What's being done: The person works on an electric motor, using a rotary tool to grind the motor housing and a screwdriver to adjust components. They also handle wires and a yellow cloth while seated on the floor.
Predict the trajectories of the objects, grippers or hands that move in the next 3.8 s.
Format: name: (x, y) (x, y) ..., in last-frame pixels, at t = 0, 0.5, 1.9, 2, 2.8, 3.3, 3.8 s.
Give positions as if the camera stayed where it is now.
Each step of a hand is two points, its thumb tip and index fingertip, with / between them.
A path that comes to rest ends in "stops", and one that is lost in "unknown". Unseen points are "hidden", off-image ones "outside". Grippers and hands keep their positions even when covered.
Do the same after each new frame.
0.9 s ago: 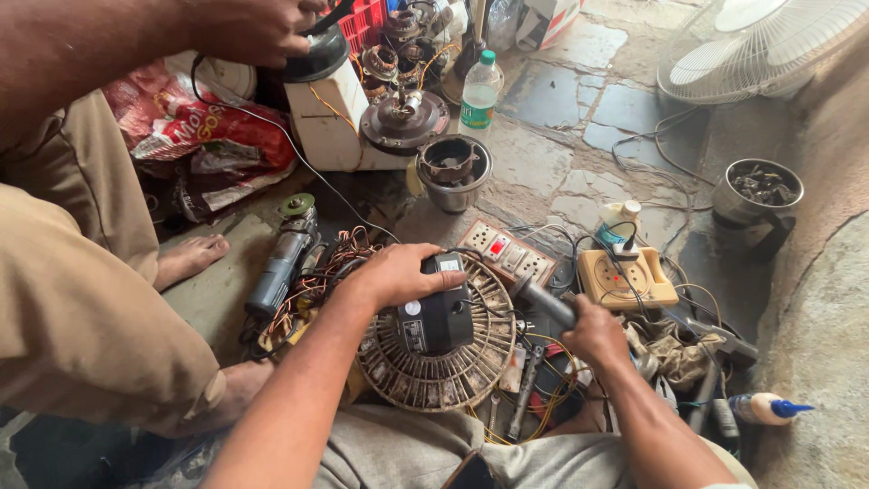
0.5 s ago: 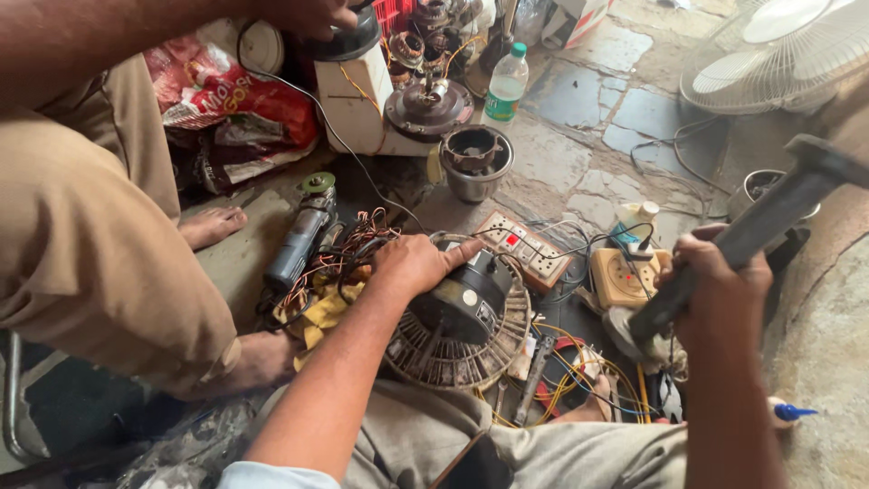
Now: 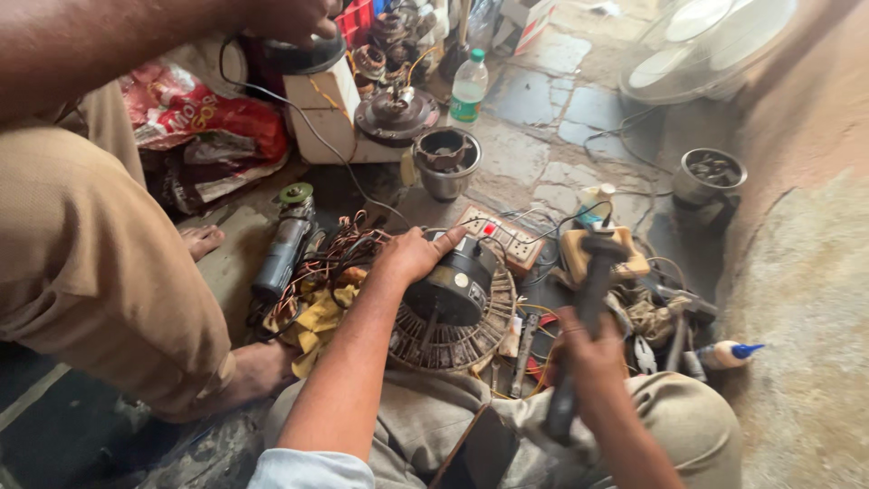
metal rod with flanged ends: (581, 333) (516, 332) (597, 345) (592, 343) (551, 321) (565, 325) (565, 325)
smartphone in orange case: (478, 452) (478, 452) (478, 452) (478, 452) (478, 452) (487, 488) (791, 346)
left hand: (466, 232)/(418, 237) (463, 229)/(417, 236) (459, 296)/(430, 226) (459, 300)/(436, 227) (457, 316)/(449, 233) (457, 330)/(461, 256) (445, 329)/(451, 240)
right hand: (557, 328)/(560, 331) (500, 340)/(513, 334) (577, 324)/(578, 328) (569, 323)/(570, 324) (536, 322)/(567, 287) (479, 396)/(488, 392) outside/(864, 348)

